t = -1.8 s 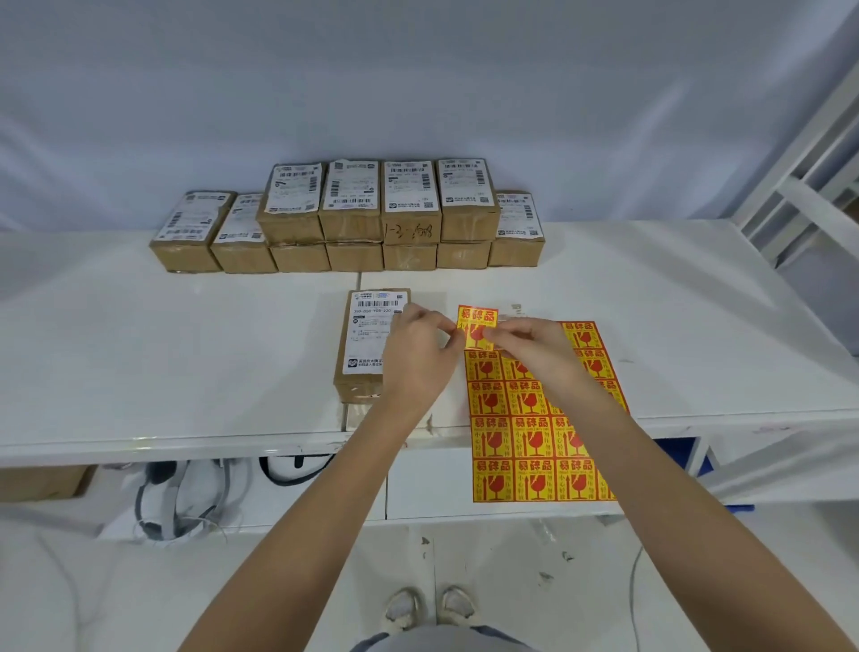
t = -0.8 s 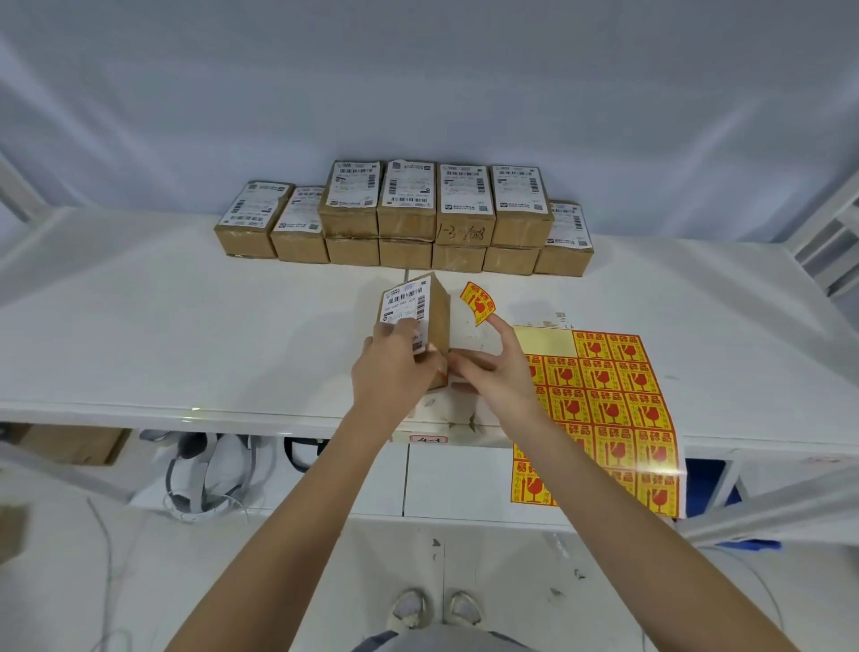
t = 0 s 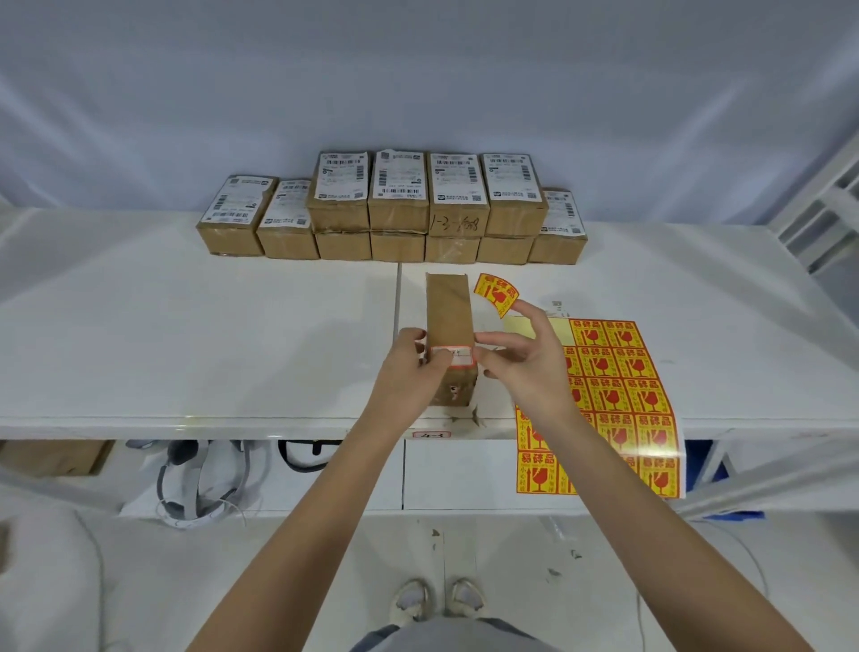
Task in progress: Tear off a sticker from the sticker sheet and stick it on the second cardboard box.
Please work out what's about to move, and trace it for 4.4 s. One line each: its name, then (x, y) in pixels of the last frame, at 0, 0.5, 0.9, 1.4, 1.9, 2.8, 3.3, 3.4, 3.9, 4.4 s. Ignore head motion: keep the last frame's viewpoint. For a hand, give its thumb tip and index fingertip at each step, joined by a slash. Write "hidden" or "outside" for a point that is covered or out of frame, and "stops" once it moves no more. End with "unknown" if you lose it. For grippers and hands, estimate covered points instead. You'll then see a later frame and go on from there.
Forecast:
yellow and red fragile sticker: (497, 293) (477, 299) (458, 294) (449, 314) stops
left hand: (445, 343)/(428, 326) (460, 290)/(460, 296) (439, 282)/(441, 293) (436, 303)/(418, 295) (436, 303)/(418, 299) (438, 305)/(424, 300) (439, 306)/(426, 301) (439, 305)/(427, 301) (438, 307)/(426, 303) (449, 323)/(432, 290)
right hand: (472, 349)/(502, 302) (490, 295)/(484, 304) (473, 292)/(475, 282) (458, 310)/(475, 307) (457, 310)/(478, 306) (459, 314)/(478, 305) (458, 315)/(476, 305) (459, 316)/(476, 305) (460, 311)/(471, 301) (460, 326)/(470, 286)

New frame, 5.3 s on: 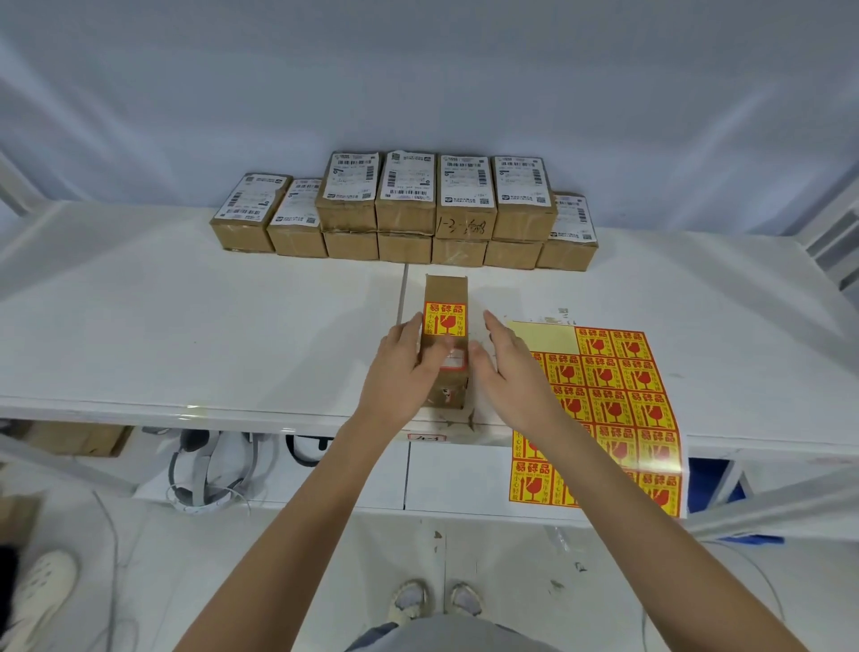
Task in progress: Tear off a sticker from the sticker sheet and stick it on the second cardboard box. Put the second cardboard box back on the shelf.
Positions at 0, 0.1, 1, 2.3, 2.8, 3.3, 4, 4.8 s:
cardboard box with shipping label and small red-bordered tag: (446, 340) (449, 341) (442, 349) (253, 229) (227, 185) (252, 181) (241, 182) (215, 179)
cardboard box with handwritten 2-3 marking: (349, 191) (349, 191) (349, 191) (349, 191) (349, 191) (349, 191) (343, 189) (314, 179)
cardboard box with shipping label and fragile sticker: (251, 212) (251, 212) (251, 212) (251, 212) (251, 212) (251, 212) (246, 229) (217, 224)
yellow and red fragile sticker: (446, 320) (449, 320) hidden hidden hidden hidden hidden (246, 184)
left hand: (448, 333)/(439, 311) (453, 341)/(448, 310) (473, 397)/(449, 342) (289, 222)/(231, 198) (251, 185)/(204, 154) (273, 171)/(231, 153) (269, 237)/(191, 180) (246, 232)/(158, 181)
right hand: (470, 338)/(483, 307) (477, 337)/(476, 314) (484, 347)/(474, 330) (317, 180)/(333, 163) (301, 197)/(353, 185) (300, 203)/(354, 178) (304, 202)/(355, 173) (277, 189)/(340, 153)

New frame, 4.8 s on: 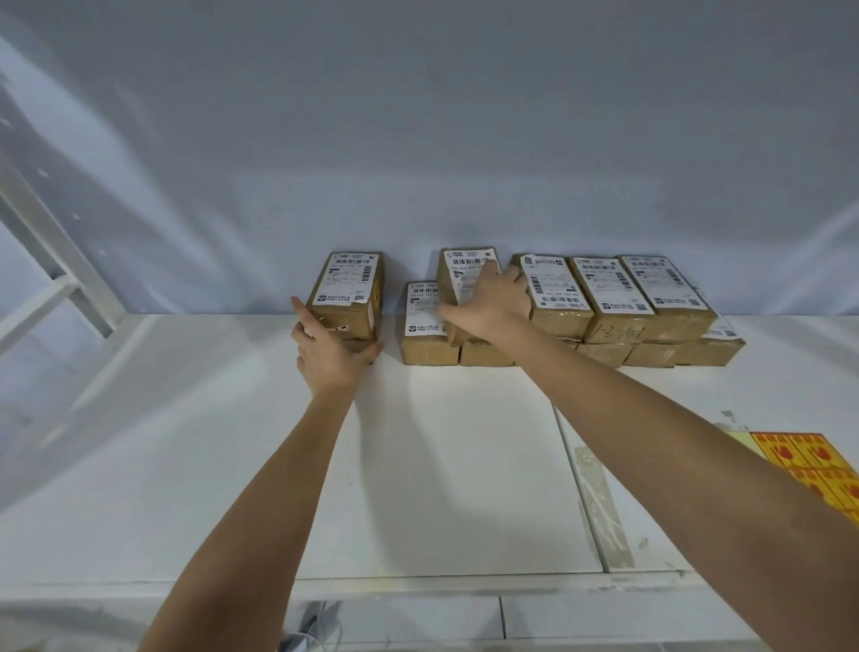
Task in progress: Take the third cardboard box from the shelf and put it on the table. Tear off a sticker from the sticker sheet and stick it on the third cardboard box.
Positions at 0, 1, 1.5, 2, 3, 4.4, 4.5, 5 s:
cardboard box with handwritten 2-3 marking: (470, 293) (599, 469) (640, 495) (649, 474) (632, 471) stops
yellow and red fragile sticker: (783, 451) (783, 451) (783, 451) (783, 451) (783, 451) (798, 442) (796, 441) (762, 429)
sheet of yellow and red fragile stickers: (809, 473) (809, 473) (809, 473) (809, 473) (809, 473) (854, 536) (850, 533) (822, 531)
left hand: (381, 346)/(294, 300) (596, 484)/(557, 452) (640, 506)/(598, 458) (698, 493)/(632, 456) (803, 486)/(767, 439) (780, 438)/(771, 428) (773, 431)/(769, 427) (742, 427)/(743, 416)
right hand: (433, 306)/(489, 265) (633, 504)/(626, 458) (692, 515)/(667, 488) (711, 495)/(689, 463) (759, 473)/(735, 455) (815, 453)/(809, 434) (804, 437)/(797, 425) (758, 422)/(763, 419)

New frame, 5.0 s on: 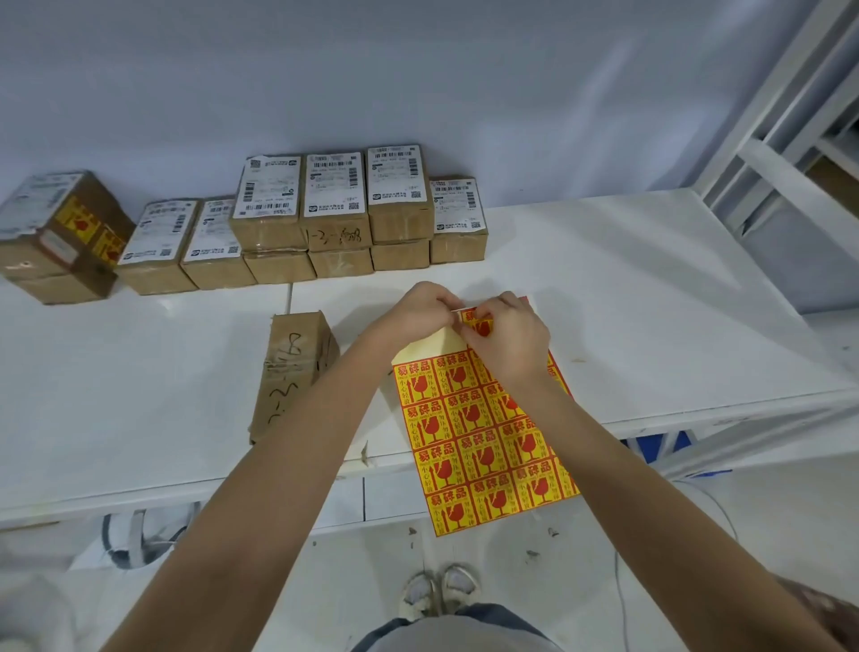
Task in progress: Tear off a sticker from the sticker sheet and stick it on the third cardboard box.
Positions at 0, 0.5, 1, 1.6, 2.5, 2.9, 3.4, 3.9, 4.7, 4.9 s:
yellow and red fragile sticker: (476, 321) (469, 320) (465, 327) (467, 331) (457, 337) (463, 339) (466, 337) (462, 338) (481, 334) (492, 331)
sheet of yellow and red fragile stickers: (485, 410) (487, 414) (485, 420) (477, 419) (460, 422) (467, 425) (462, 420) (465, 420) (470, 421) (462, 415)
left hand: (452, 321)/(462, 310) (450, 319)/(452, 307) (450, 323)/(459, 311) (444, 317)/(453, 309) (446, 363)/(434, 321) (442, 351)/(431, 312) (441, 339)/(443, 319) (442, 327)/(448, 309) (457, 365)/(438, 327) (456, 362)/(437, 322)
right hand: (456, 315)/(476, 312) (461, 319)/(464, 328) (466, 326)/(473, 335) (464, 323)/(469, 337) (440, 328)/(470, 337) (444, 342)/(469, 322) (444, 337)/(466, 323) (447, 331)/(463, 328) (485, 329)/(483, 340) (500, 326)/(500, 335)

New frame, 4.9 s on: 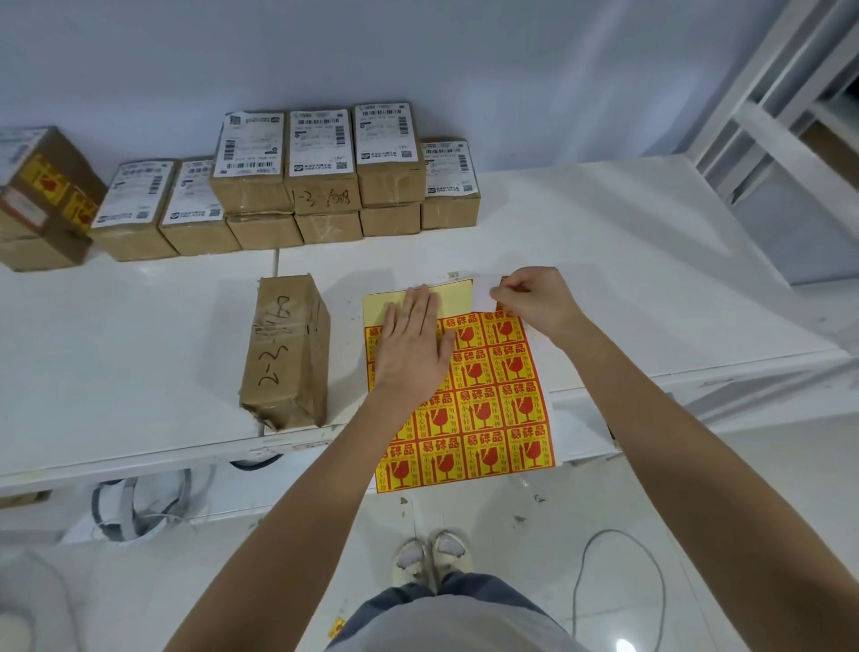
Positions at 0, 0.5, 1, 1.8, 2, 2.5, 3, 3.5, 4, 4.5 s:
yellow and red fragile sticker: (486, 296) (505, 289) (464, 296) (394, 301) (340, 308) (267, 326) (279, 347) (276, 357) stops
sheet of yellow and red fragile stickers: (455, 380) (449, 360) stops
left hand: (450, 327)/(430, 287) (446, 300)/(435, 279) (460, 326)/(446, 308) (366, 294)/(376, 300) (312, 300)/(315, 308) (244, 324)/(253, 326) (261, 342)/(239, 336) (259, 348)/(241, 343) (261, 347)/(245, 340) (264, 350)/(248, 342)
right hand: (493, 291)/(493, 299) (508, 283)/(512, 287) (462, 293)/(467, 296) (407, 303)/(401, 301) (356, 305)/(351, 308) (280, 326)/(281, 319) (289, 341)/(317, 328) (284, 350)/(311, 337) stops

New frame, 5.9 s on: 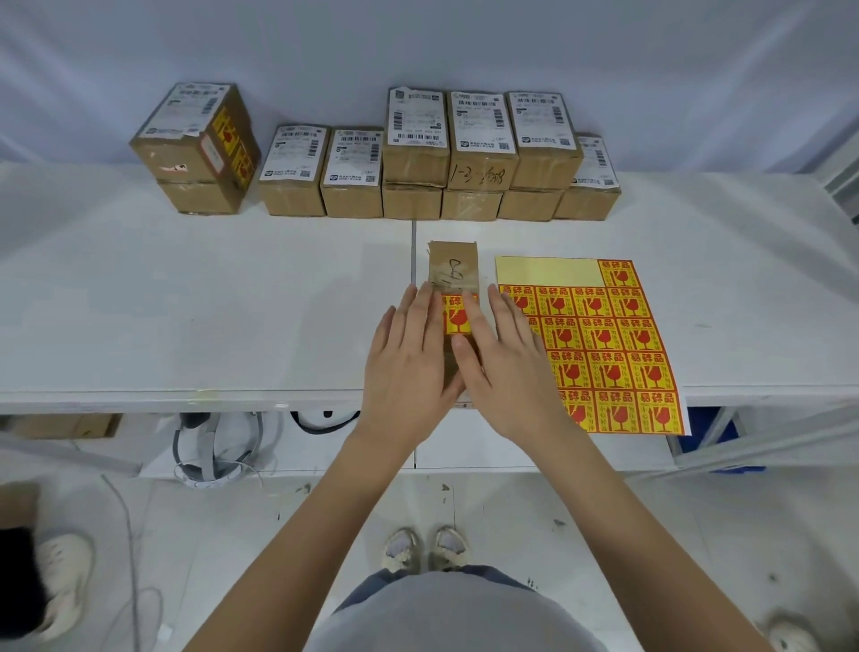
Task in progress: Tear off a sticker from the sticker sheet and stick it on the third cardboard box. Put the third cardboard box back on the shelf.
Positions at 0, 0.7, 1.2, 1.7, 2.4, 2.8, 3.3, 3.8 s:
cardboard box with handwritten 2-3 marking: (454, 315) (454, 315) (454, 315) (469, 304) (444, 298) (304, 219) (126, 97) (144, 89)
yellow and red fragile sticker: (456, 315) (458, 315) (455, 313) (476, 319) (475, 313) (343, 233) (176, 119) (179, 111)
left hand: (466, 346)/(433, 296) (467, 348)/(436, 295) (468, 340)/(424, 275) (497, 351)/(475, 301) (471, 300)/(423, 277) (353, 217)/(304, 199) (177, 96)/(132, 79) (187, 92)/(148, 69)
right hand: (455, 333)/(465, 286) (453, 337)/(462, 287) (459, 321)/(486, 268) (449, 290)/(475, 278) (458, 260)/(469, 269) (389, 180)/(406, 209) (380, 133)/(416, 112) (365, 148)/(414, 123)

